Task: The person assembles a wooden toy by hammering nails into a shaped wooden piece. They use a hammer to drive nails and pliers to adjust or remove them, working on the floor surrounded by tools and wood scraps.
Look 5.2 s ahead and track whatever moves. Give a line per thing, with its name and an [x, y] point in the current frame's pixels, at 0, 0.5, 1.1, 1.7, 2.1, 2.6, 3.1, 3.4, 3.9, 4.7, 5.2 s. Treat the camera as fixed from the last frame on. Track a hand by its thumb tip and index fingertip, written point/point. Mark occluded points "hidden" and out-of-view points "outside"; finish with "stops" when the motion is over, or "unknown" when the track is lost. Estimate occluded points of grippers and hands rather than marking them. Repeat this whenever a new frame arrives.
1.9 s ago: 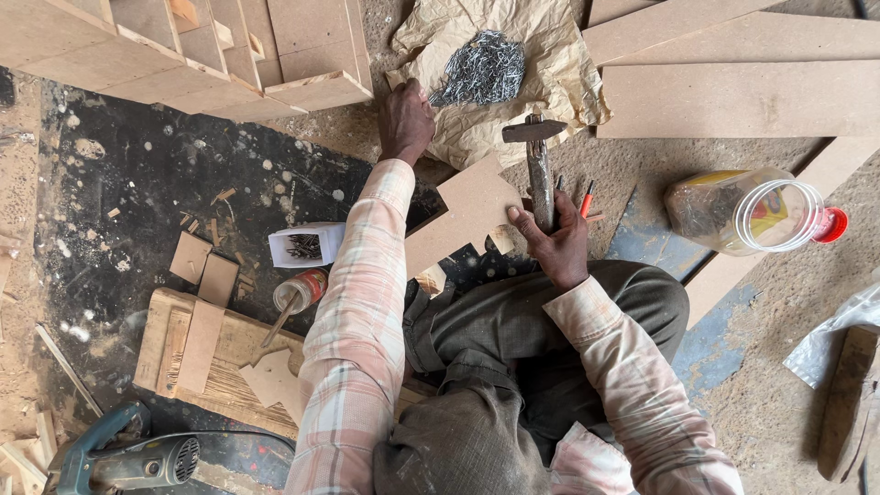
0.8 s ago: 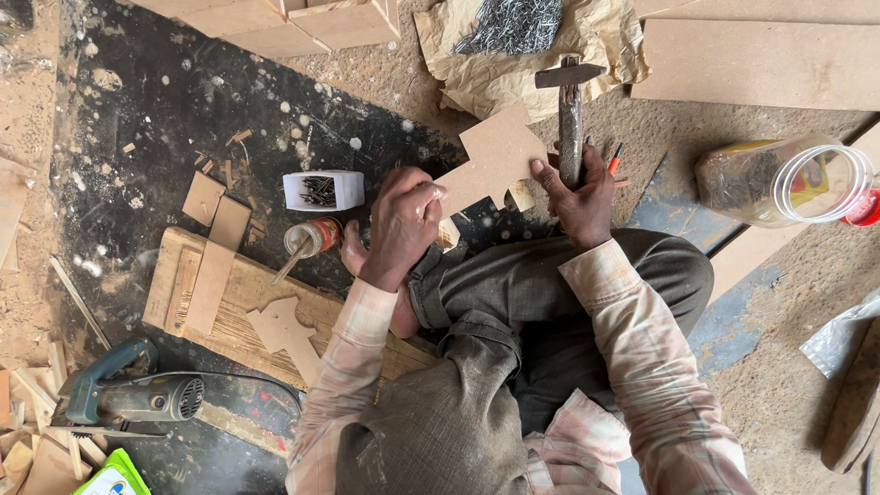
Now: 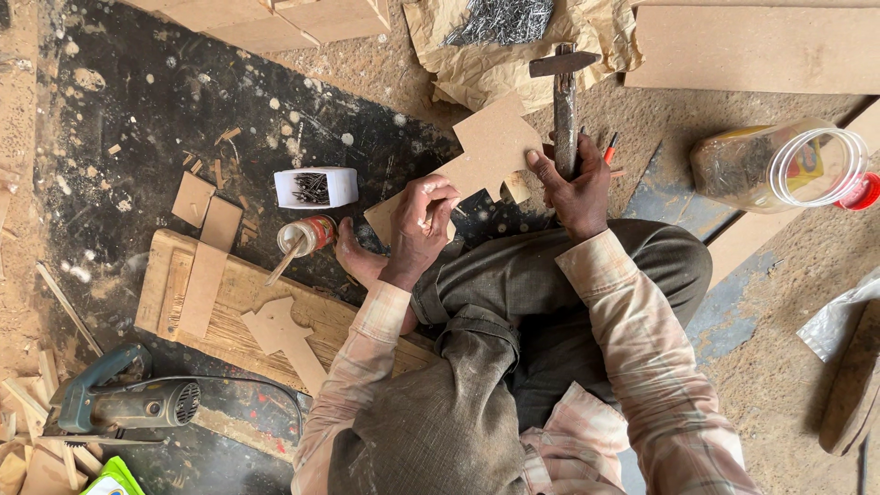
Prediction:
wooden-handled hammer: [565, 104] [563, 104] [566, 103] [565, 104] [564, 103] [565, 104] [567, 102] [567, 103] [567, 101] [569, 99] [553, 171]
right hand: [531, 154]/[550, 151] [531, 154]/[550, 152] [531, 154]/[551, 150] [531, 154]/[550, 149] [530, 154]/[550, 150] [531, 153]/[552, 148] [532, 154]/[552, 147] [531, 152]/[552, 147] [533, 152]/[553, 148] [535, 150]/[557, 147] [557, 214]/[583, 160]

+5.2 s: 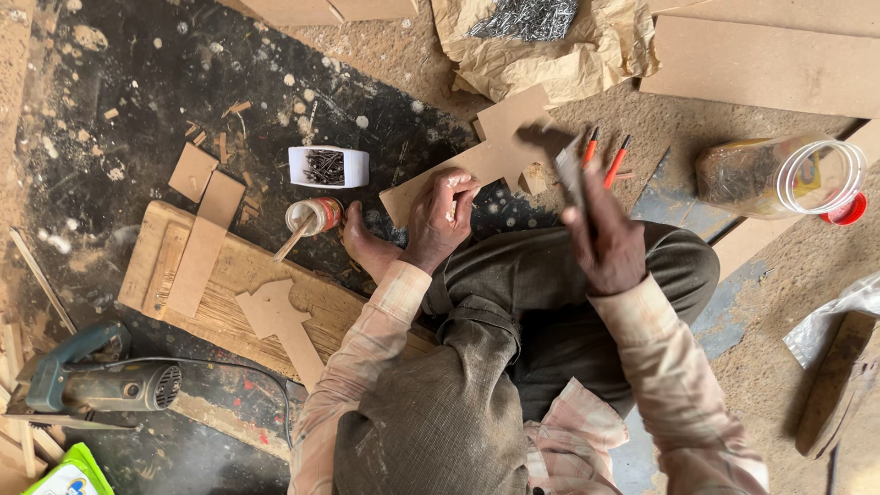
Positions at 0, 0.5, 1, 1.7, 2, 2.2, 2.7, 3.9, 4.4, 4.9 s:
wooden-handled hammer: [567, 168] [514, 197] [510, 199] [512, 195] [511, 195] [514, 193] [516, 193] [525, 182] [518, 189] [518, 189]
left hand: [472, 186]/[465, 180] [475, 188]/[469, 182] [472, 186]/[466, 176] [476, 184]/[465, 179] [474, 186]/[464, 177] [473, 188]/[466, 181] [473, 187]/[464, 179] [487, 193]/[460, 143] [481, 190]/[471, 146] [484, 189]/[473, 146]
right hand: [567, 211]/[596, 159] [542, 243]/[538, 197] [540, 242]/[535, 198] [542, 244]/[536, 200] [543, 243]/[535, 200] [541, 238]/[536, 196] [540, 240]/[538, 195] [540, 227]/[548, 182] [542, 236]/[542, 193] [542, 238]/[540, 194]

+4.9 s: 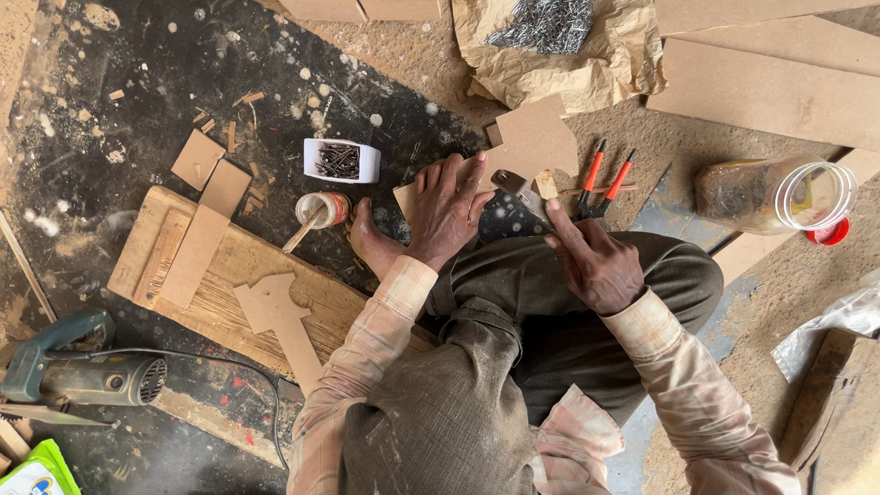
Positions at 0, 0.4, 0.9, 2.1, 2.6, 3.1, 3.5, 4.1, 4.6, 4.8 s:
wooden-handled hammer: [527, 195] [529, 198] [514, 199] [512, 198] [512, 198] [618, 131] [553, 130] [545, 127] stops
shaped MDF toy panel: [510, 154] [510, 156] [511, 155] [512, 154] [511, 153] [513, 152] [492, 156] stops
left hand: [489, 194]/[482, 152] [489, 195]/[482, 149] [486, 194]/[483, 149] [485, 195]/[478, 148] [486, 194]/[480, 148] [479, 197]/[471, 153] [452, 201]/[445, 158] stops
right hand: [546, 244]/[549, 200] [550, 242]/[550, 200] [551, 247]/[544, 203] [550, 245]/[540, 203] [543, 240]/[540, 197] [580, 175]/[640, 129] [535, 184]/[573, 124] [526, 181]/[573, 121] stops

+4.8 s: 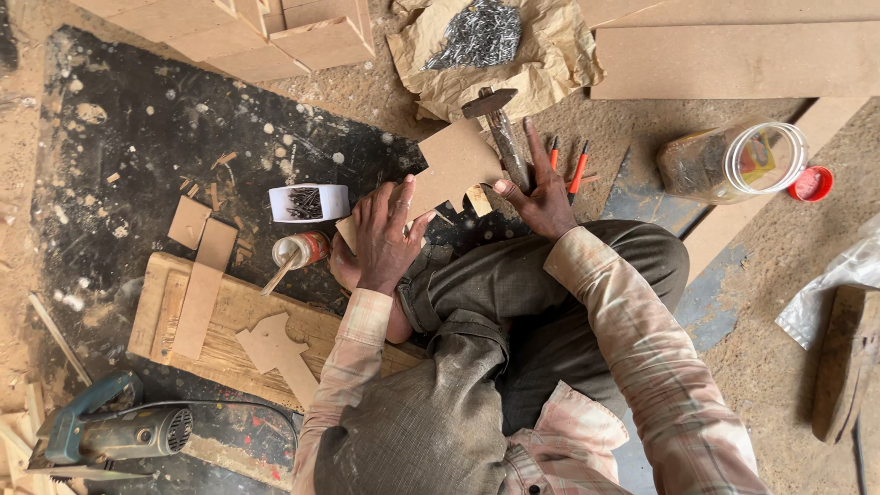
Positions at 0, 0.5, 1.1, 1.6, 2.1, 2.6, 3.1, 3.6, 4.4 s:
wooden-handled hammer: [502, 135] [507, 135] [511, 133] [508, 140] [510, 153] [501, 156] [494, 157] [489, 156] [482, 155]
left hand: [430, 216]/[409, 177] [437, 214]/[405, 172] [301, 193]/[290, 189] [422, 96]/[418, 86] [433, 77]/[428, 72] [421, 82]/[412, 67] [413, 85]/[409, 69] [411, 83]/[406, 77] [390, 163]/[391, 155]
right hand: [492, 186]/[531, 120] [496, 185]/[532, 121] [502, 185]/[536, 125] [499, 195]/[532, 132] [500, 207]/[524, 149] [493, 215]/[518, 151] [485, 220]/[509, 148] [479, 219]/[506, 147] [471, 221]/[499, 149]

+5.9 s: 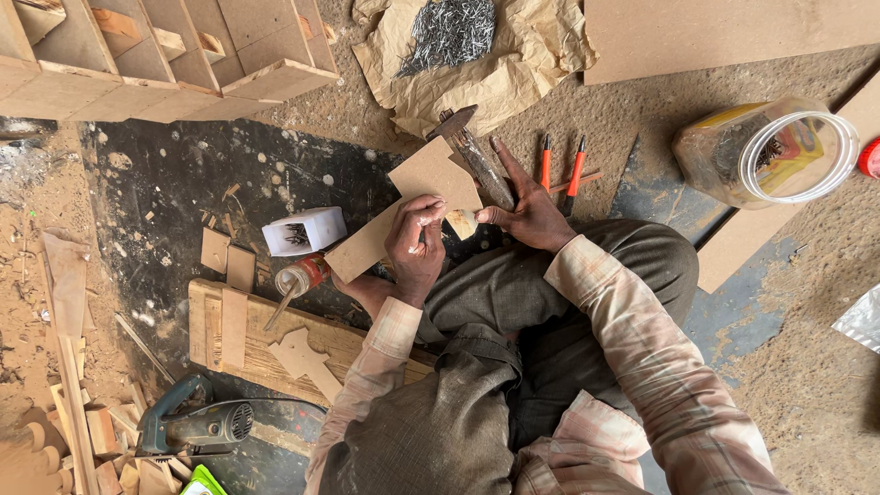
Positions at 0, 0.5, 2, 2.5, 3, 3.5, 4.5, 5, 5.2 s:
wooden-handled hammer: [473, 154] [476, 150] [485, 141] [488, 140] [489, 140] [491, 140] [508, 199] stops
small steel nail: [443, 214] [445, 204] [453, 196] [457, 194] [459, 194] [464, 193] [475, 189] stops
left hand: [437, 209]/[437, 207] [438, 204]/[431, 196] [449, 195]/[441, 184] [452, 194]/[447, 183] [455, 193]/[449, 184] [462, 193]/[452, 188] [473, 188]/[464, 186] stops
right hand: [477, 221]/[497, 138] [478, 216]/[500, 133] [485, 208]/[510, 124] [488, 208]/[514, 124] [490, 209]/[514, 123] [492, 209]/[516, 125] [544, 243]/[543, 189] stops

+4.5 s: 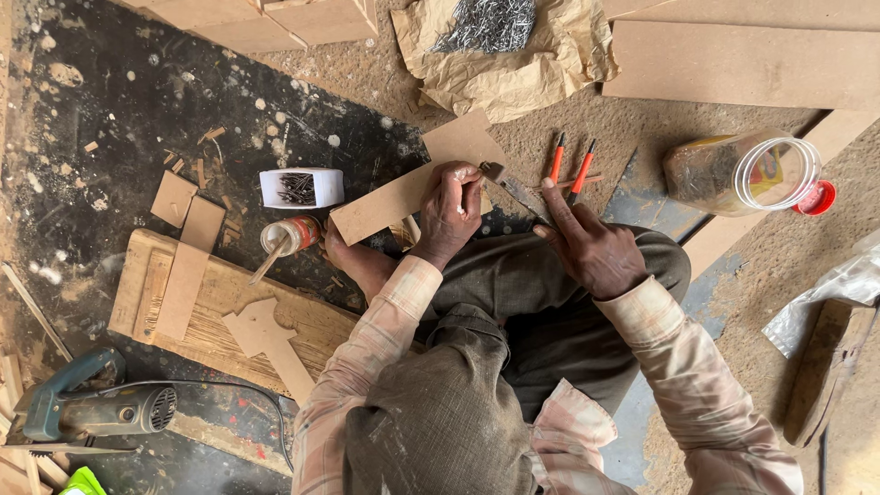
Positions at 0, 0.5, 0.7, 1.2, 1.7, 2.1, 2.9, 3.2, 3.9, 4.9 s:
wooden-handled hammer: [514, 190] [520, 190] [519, 189] [511, 192] [515, 190] [512, 191] [523, 169] [514, 132] [500, 133] [508, 134]
shaped MDF toy panel: [426, 176] [428, 177] [428, 174] [426, 173] [426, 173] [427, 172] [428, 170] [444, 157] [450, 150] [451, 146]
left hand: [476, 176]/[471, 172] [479, 179]/[472, 175] [477, 179]/[471, 175] [475, 178]/[470, 172] [476, 180]/[469, 173] [475, 179]/[468, 174] [474, 179]/[468, 165] [454, 164]/[403, 126] [460, 165]/[420, 125] [470, 167]/[419, 120]
right hand: [540, 236]/[551, 183] [541, 237]/[549, 186] [540, 236]/[551, 184] [540, 237]/[547, 188] [539, 233]/[545, 184] [538, 232]/[545, 183] [525, 216]/[553, 158] [500, 187]/[535, 130] [491, 183]/[528, 122] [501, 184]/[524, 135]

